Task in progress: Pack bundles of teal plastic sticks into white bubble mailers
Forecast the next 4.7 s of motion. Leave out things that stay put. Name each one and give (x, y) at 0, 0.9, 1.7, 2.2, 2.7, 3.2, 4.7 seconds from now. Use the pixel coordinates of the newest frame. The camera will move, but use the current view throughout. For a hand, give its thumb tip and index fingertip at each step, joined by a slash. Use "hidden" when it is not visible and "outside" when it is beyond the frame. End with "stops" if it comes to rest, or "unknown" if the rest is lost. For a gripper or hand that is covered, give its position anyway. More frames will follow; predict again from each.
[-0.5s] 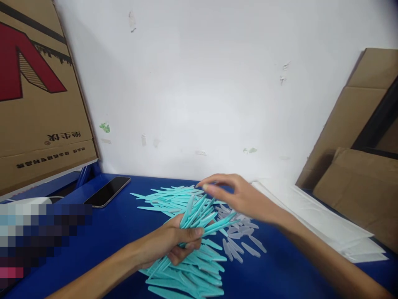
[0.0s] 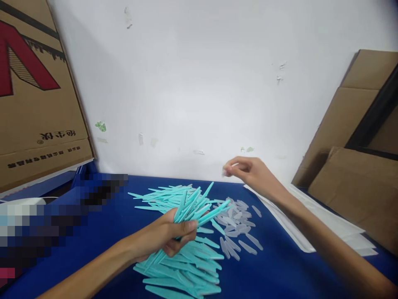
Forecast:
bundle of teal plastic sticks: (190, 213) (186, 206) (191, 236) (194, 241) (188, 211) (181, 201) (179, 198)
single teal plastic stick: hidden hidden hidden hidden hidden (190, 232) (198, 225)
left hand: (202, 222)/(182, 241) (197, 213)/(193, 209) (195, 249)/(192, 231) (192, 253)/(193, 235) (191, 222)/(183, 208) (175, 210)/(176, 200) (191, 223)/(183, 231)
right hand: (226, 168)/(224, 172) (224, 199)/(214, 192) (214, 216)/(216, 228) (217, 232)/(220, 239) (215, 230)/(213, 227) (220, 228)/(213, 229) (235, 200)/(231, 202)

